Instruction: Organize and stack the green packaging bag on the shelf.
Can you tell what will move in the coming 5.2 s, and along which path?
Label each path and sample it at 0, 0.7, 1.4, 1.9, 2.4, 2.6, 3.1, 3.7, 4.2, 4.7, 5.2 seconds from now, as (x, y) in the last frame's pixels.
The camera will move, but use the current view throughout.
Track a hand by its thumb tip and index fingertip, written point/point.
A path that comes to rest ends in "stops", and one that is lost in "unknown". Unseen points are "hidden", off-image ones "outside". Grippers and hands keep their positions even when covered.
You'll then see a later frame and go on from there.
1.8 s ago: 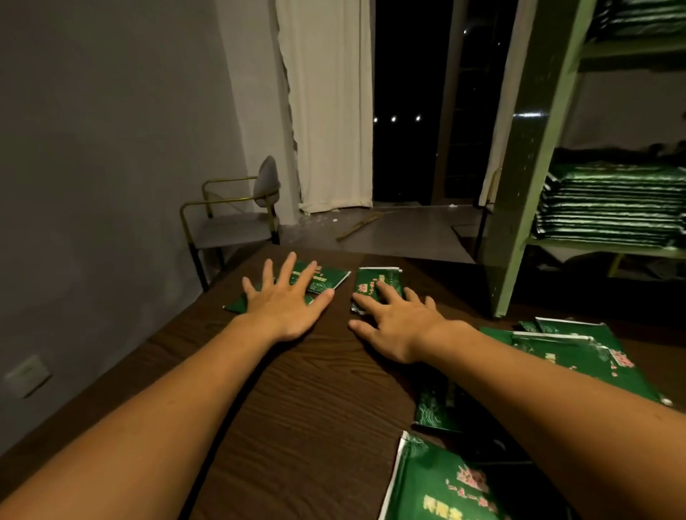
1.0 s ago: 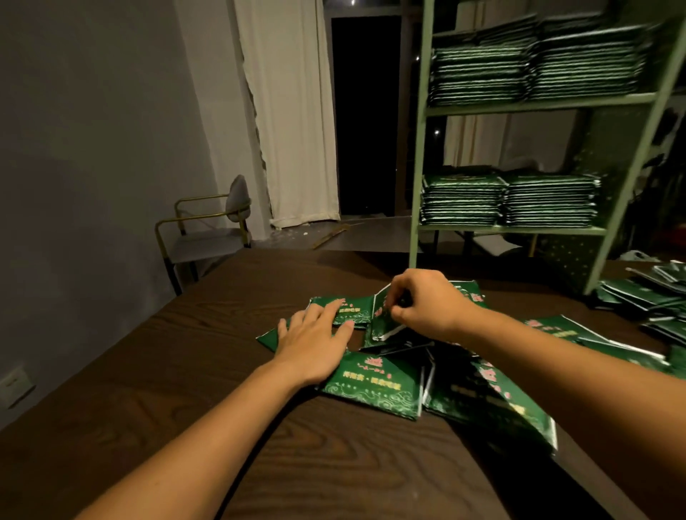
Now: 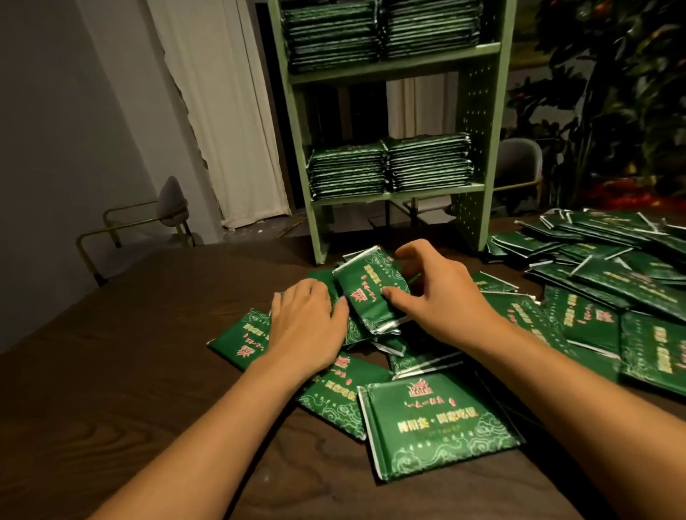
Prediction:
first stack of green packets: (372, 289) (415, 376) (402, 328) (390, 275) (356, 266) (345, 272) (309, 267) (291, 271) (360, 282) (368, 280) (353, 296)
left hand: (339, 295)/(327, 312) (331, 283)/(330, 315) (333, 286)/(328, 315) (333, 285)/(333, 275) (347, 281)/(349, 263) (340, 275)/(344, 267) (294, 258)/(305, 276) (272, 256)/(289, 281) (319, 251)/(343, 272) (335, 270)/(352, 274) (332, 261)/(337, 272)
right hand: (379, 291)/(392, 253) (431, 357)/(416, 346) (389, 342)/(383, 342) (432, 259)/(437, 251) (390, 265)/(411, 254) (387, 291)/(382, 277) (393, 292)/(413, 284) (392, 287)/(408, 294) (414, 272)/(406, 266) (418, 266)/(415, 251) (358, 331)/(365, 268)

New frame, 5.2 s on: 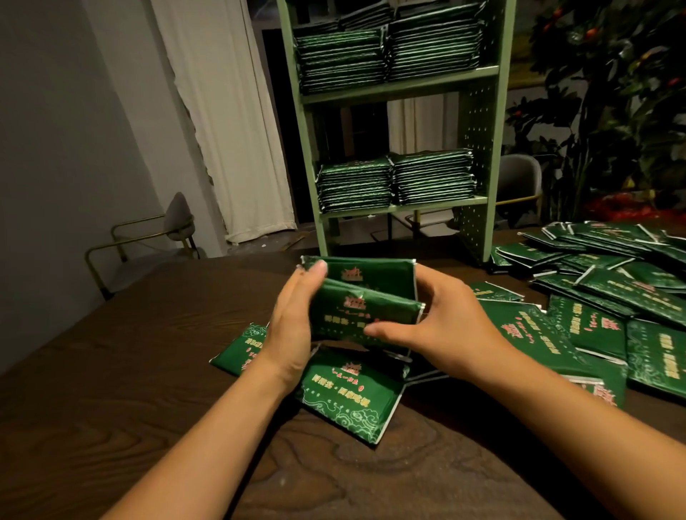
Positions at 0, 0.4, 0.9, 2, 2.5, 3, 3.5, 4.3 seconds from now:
first stack of green packets: (362, 301) (349, 339) (368, 294) (412, 107) (370, 70) (343, 14) (349, 31) (343, 28)
left hand: (343, 267)/(346, 279) (323, 289)/(325, 290) (364, 294)/(351, 278) (391, 53)/(393, 64) (353, 1)/(355, 30) (296, 27)/(300, 40) (333, 19)/(324, 18) (299, 32)/(300, 32)
right hand: (368, 335)/(373, 274) (338, 355)/(355, 278) (379, 298)/(389, 265) (458, 31)/(461, 24) (425, 48)/outside outside (366, 32)/(370, 14) (362, 11)/(384, 25)

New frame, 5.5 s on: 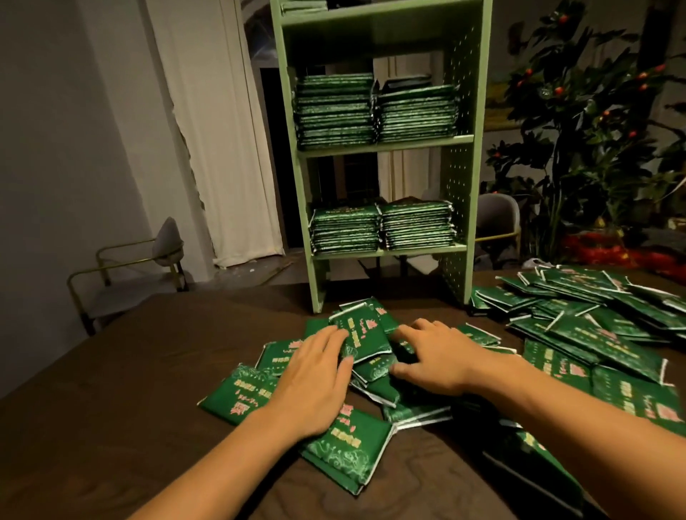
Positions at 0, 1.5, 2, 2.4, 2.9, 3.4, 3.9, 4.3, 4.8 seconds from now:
second stack of green packets: (362, 332) (386, 325) (391, 338) (391, 334) (352, 326) (350, 321) (367, 345) (375, 337) (384, 348)
left hand: (350, 351)/(349, 325) (355, 326)/(368, 337) (381, 325)/(384, 330) (404, 372)/(397, 312) (346, 326)/(353, 319) (341, 325)/(352, 321) (326, 320)/(339, 322) (361, 328)/(381, 331) (376, 360)/(371, 336)
right hand: (386, 368)/(389, 332) (405, 319)/(423, 337) (398, 333)/(413, 346) (398, 329)/(394, 341) (384, 367)/(428, 358) (356, 435)/(389, 361) (398, 356)/(390, 347) (395, 338)/(388, 346) (405, 346)/(408, 328)

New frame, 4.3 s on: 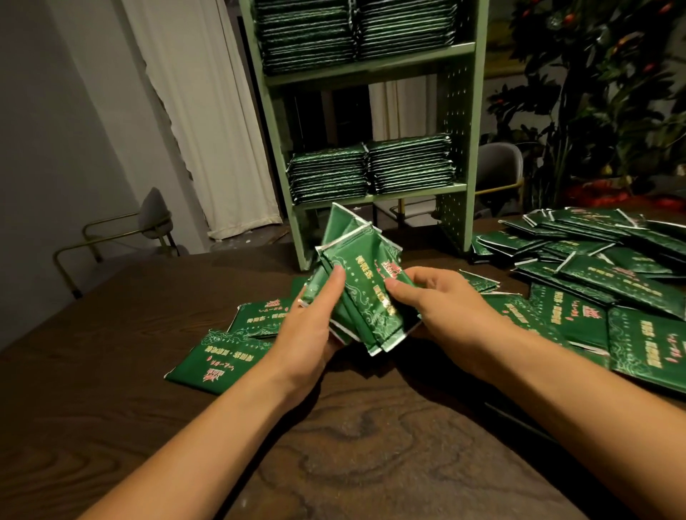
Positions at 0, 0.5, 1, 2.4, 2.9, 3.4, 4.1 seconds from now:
second stack of green packets: (362, 284) (372, 295) (351, 322) (390, 211) (394, 94) (397, 11) outside
left hand: (345, 273)/(369, 278) (362, 307)/(357, 282) (321, 265)/(327, 273) (371, 221)/(355, 196) (369, 46)/(356, 60) outside outside/(355, 12)
right hand: (385, 285)/(378, 294) (397, 291)/(399, 271) (354, 346)/(365, 261) (413, 196)/(408, 144) (434, 14)/outside outside outside

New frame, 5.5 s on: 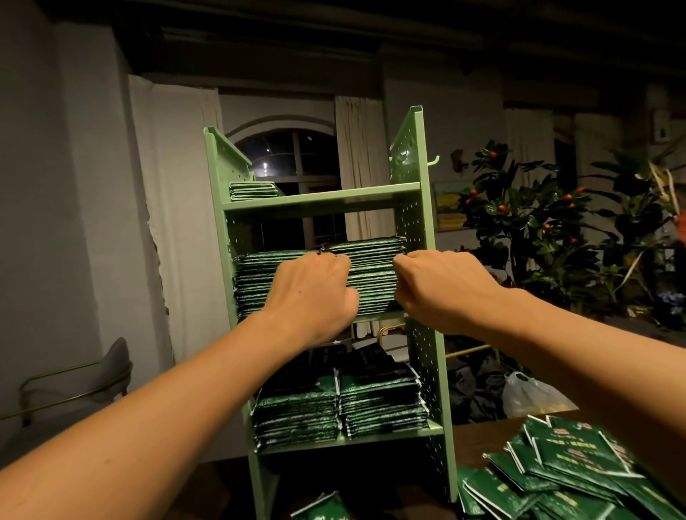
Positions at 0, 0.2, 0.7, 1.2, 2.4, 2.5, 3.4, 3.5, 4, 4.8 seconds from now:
left hand: (350, 277)/(339, 278) (334, 296)/(320, 298) (305, 461)/(284, 487) outside outside outside outside outside outside outside
right hand: (390, 277)/(405, 277) (390, 303)/(406, 305) (434, 472)/(446, 468) outside outside outside outside outside outside outside

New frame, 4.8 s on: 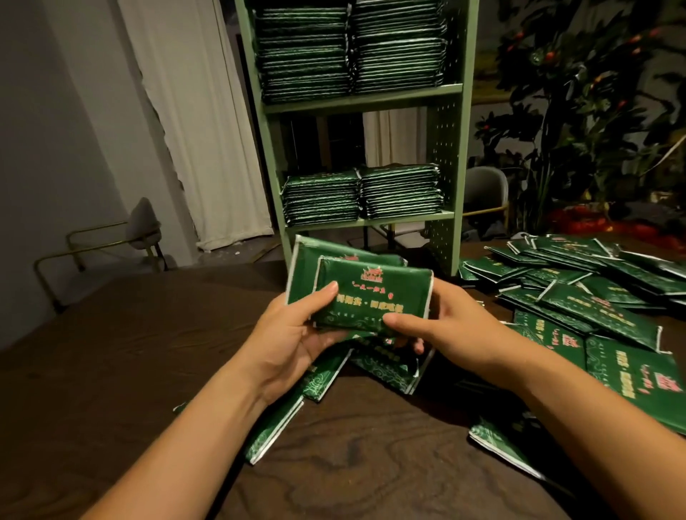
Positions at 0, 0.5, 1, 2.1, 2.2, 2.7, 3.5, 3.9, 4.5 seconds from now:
third stack of green packets: (362, 292) (329, 279) (290, 300) (361, 326) (359, 326) (355, 349) (368, 304) (345, 238) (332, 172)
left hand: (339, 291)/(352, 285) (340, 285)/(336, 284) (284, 288)/(276, 303) (366, 335)/(356, 305) (365, 337)/(357, 307) (325, 305)/(334, 302) (360, 306)/(353, 289) (336, 235)/(338, 245) (311, 157)/(329, 178)
right hand: (384, 319)/(379, 288) (387, 296)/(395, 275) (365, 353)/(395, 329) (371, 331)/(371, 275) (367, 343)/(381, 256) (367, 360)/(363, 282) (383, 313)/(382, 286) (389, 232)/(407, 200) (384, 195)/(369, 170)

